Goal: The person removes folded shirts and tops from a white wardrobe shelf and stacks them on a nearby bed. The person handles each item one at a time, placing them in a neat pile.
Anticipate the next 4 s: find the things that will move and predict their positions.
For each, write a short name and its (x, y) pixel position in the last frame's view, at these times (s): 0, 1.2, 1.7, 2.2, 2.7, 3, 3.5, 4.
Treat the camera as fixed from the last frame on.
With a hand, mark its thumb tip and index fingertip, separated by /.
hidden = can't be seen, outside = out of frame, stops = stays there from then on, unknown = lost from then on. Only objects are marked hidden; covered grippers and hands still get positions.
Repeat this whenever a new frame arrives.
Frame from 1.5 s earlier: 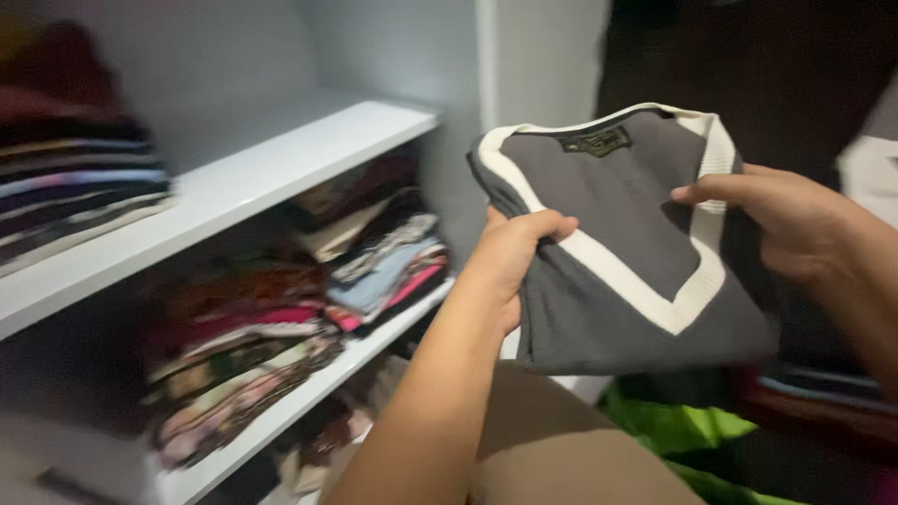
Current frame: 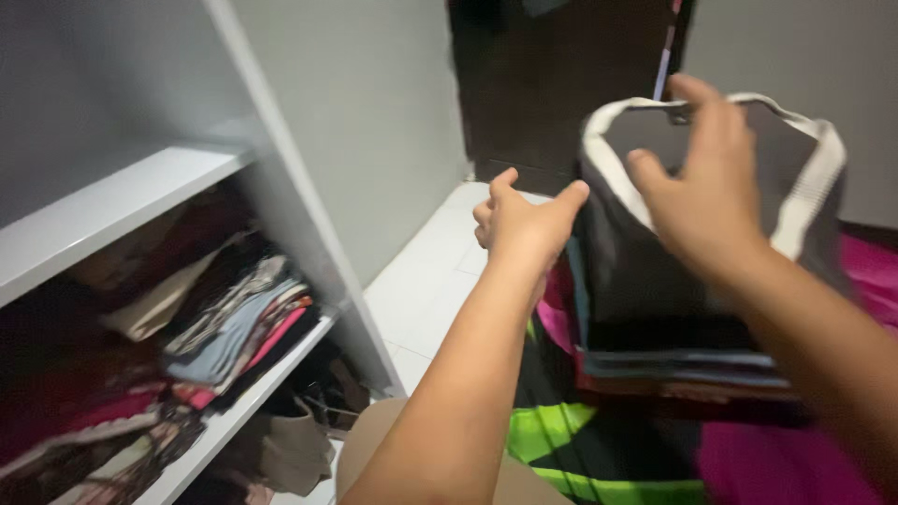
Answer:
yellow T-shirt with lettering: outside outside outside outside outside outside (172, 281) (376, 256)
left hand: (587, 192)/(506, 174) outside outside outside outside outside outside (133, 262)/(194, 239)
right hand: (639, 159)/(682, 82) outside outside outside outside outside (57, 296)/(50, 288) (367, 242)/(352, 200)

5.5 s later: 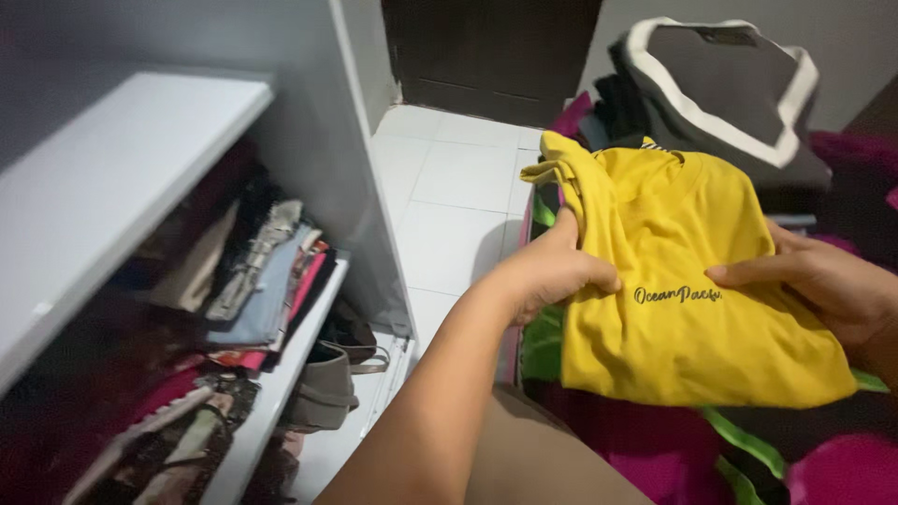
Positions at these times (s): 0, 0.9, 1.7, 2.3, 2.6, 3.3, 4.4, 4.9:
yellow T-shirt with lettering: (681, 274) (740, 388) (749, 424) stops
pink and purple paisley top: hidden hidden hidden hidden hidden hidden (196, 396) (604, 340)
left hand: (613, 280)/(587, 204) (693, 391)/(614, 340) (540, 260)/(482, 237) outside outside outside (192, 350)/(238, 316) (558, 324)/(565, 311)
right hand: (721, 277)/(703, 222) (762, 327)/(753, 309) (608, 259)/(607, 229) (14, 253)/outside outside outside (355, 241)/(344, 248) (641, 281)/(620, 246)

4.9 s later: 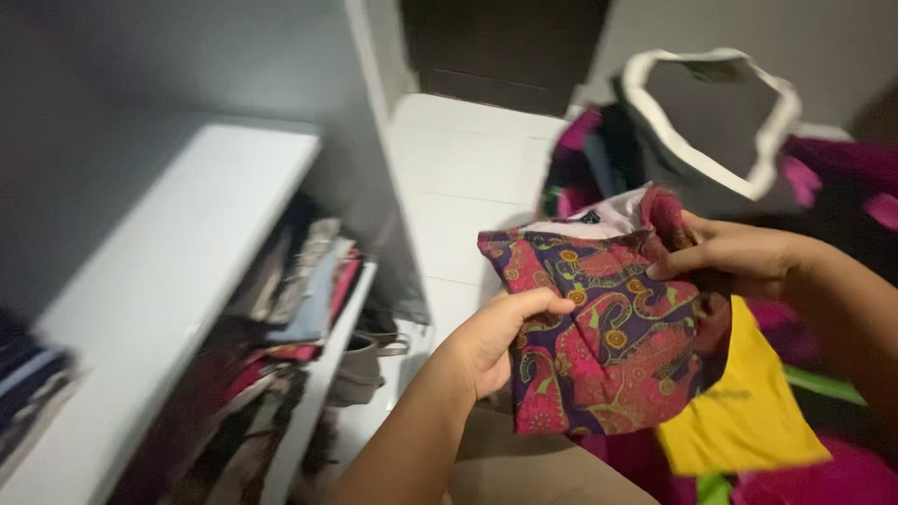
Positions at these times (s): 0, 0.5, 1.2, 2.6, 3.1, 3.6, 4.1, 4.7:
pink and purple paisley top: (610, 323) (725, 372) (719, 369) outside stops
left hand: (565, 307)/(572, 293) (674, 373)/(665, 309) (704, 393)/(639, 344) (630, 373)/(571, 345) (357, 347)/(298, 334) outside outside outside
right hand: (649, 265)/(629, 229) (780, 341)/(758, 313) (791, 381)/(789, 332) (707, 335)/(723, 289) (461, 371)/(448, 323) (29, 446)/outside outside outside

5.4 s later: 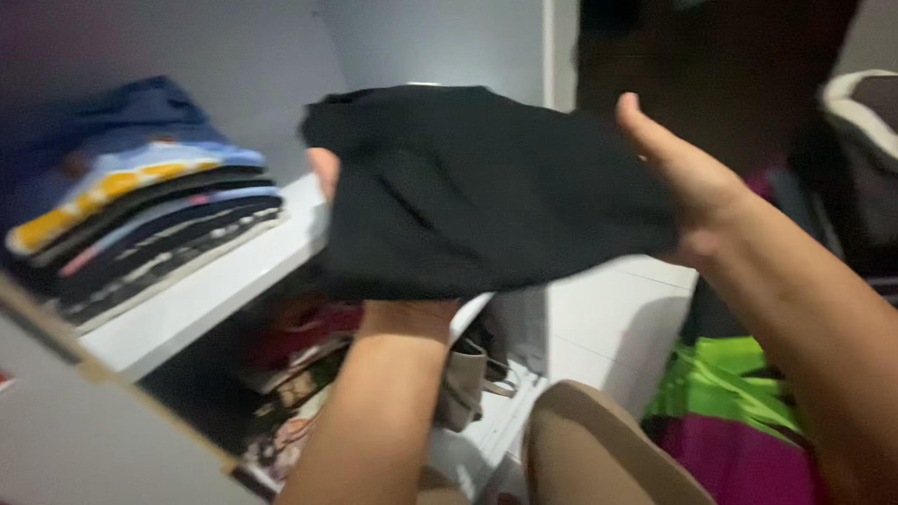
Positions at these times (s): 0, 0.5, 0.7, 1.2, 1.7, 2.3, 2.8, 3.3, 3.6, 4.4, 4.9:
plain black shirt: (477, 189) outside outside outside outside outside stops
light blue shirt with portrait print: (119, 154) (119, 154) (119, 154) (119, 154) (119, 154) (119, 154) (119, 154) (119, 154) (119, 154) (119, 154) outside
left hand: (334, 143)/(417, 100) (761, 286)/(776, 299) (884, 363)/(890, 359) (886, 450)/(770, 393) (886, 467)/(780, 406) (716, 272)/(722, 283) (453, 205)/(475, 204) (120, 170)/(185, 150) outside/(74, 130) (98, 213)/(145, 209) outside/(142, 200)
right hand: (631, 112)/(626, 153) outside outside outside outside outside unknown

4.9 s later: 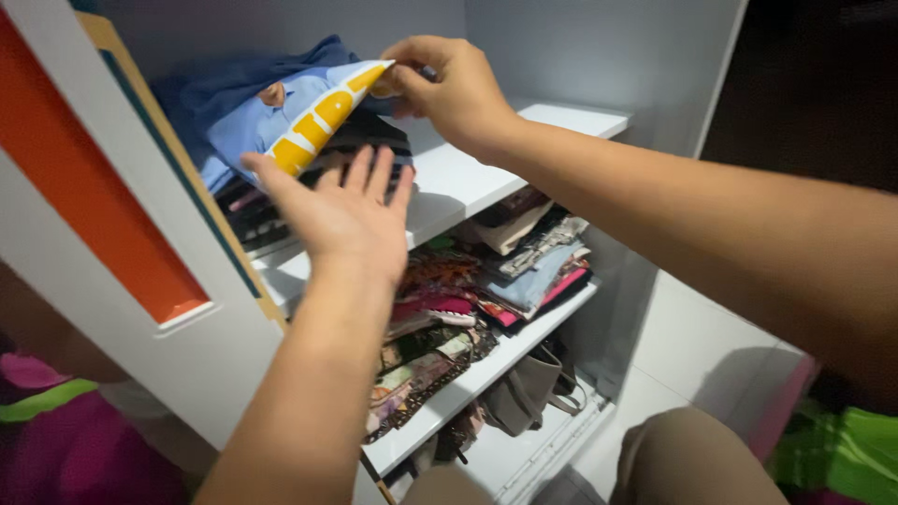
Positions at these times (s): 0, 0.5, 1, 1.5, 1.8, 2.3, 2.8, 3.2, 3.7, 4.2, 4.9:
light blue shirt with portrait print: (281, 115) (374, 151) (619, 283) outside outside outside outside outside outside outside outside
left hand: (243, 165)/(336, 152) (336, 146)/(358, 122) (516, 264)/(530, 254) outside outside outside outside outside outside outside outside
right hand: (388, 72)/(376, 69) (539, 155)/(487, 140) (624, 194)/(568, 208) outside outside outside outside outside outside outside outside

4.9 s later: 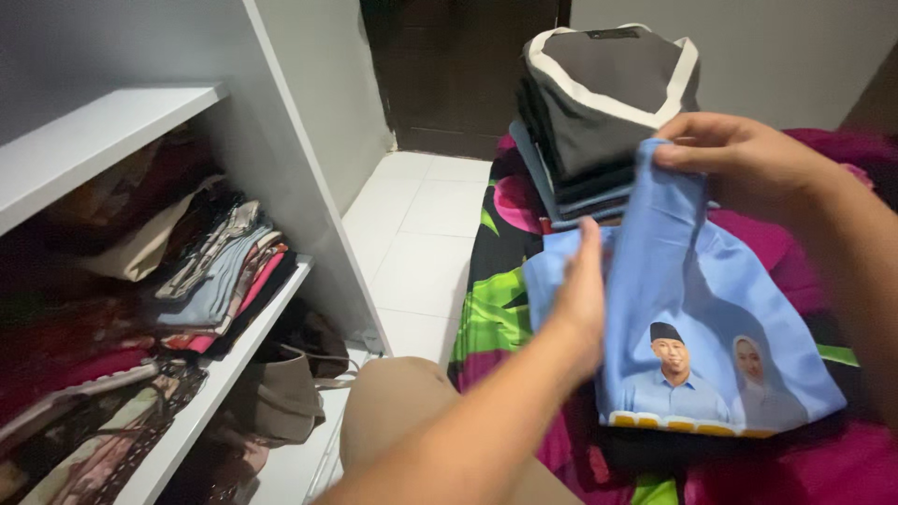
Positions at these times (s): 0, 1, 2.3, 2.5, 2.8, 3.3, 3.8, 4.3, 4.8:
light blue shirt with portrait print: (695, 316) (671, 331) (664, 359) stops
left hand: (587, 224)/(644, 245) (626, 294)/(610, 297) (634, 331)/(572, 261) (522, 302)/(464, 255) (215, 264)/(137, 224) outside outside outside outside
right hand: (661, 155)/(649, 155) (572, 237)/(581, 221) (613, 242)/(632, 209) (504, 223)/(514, 196) (171, 227)/(188, 191) outside outside outside outside

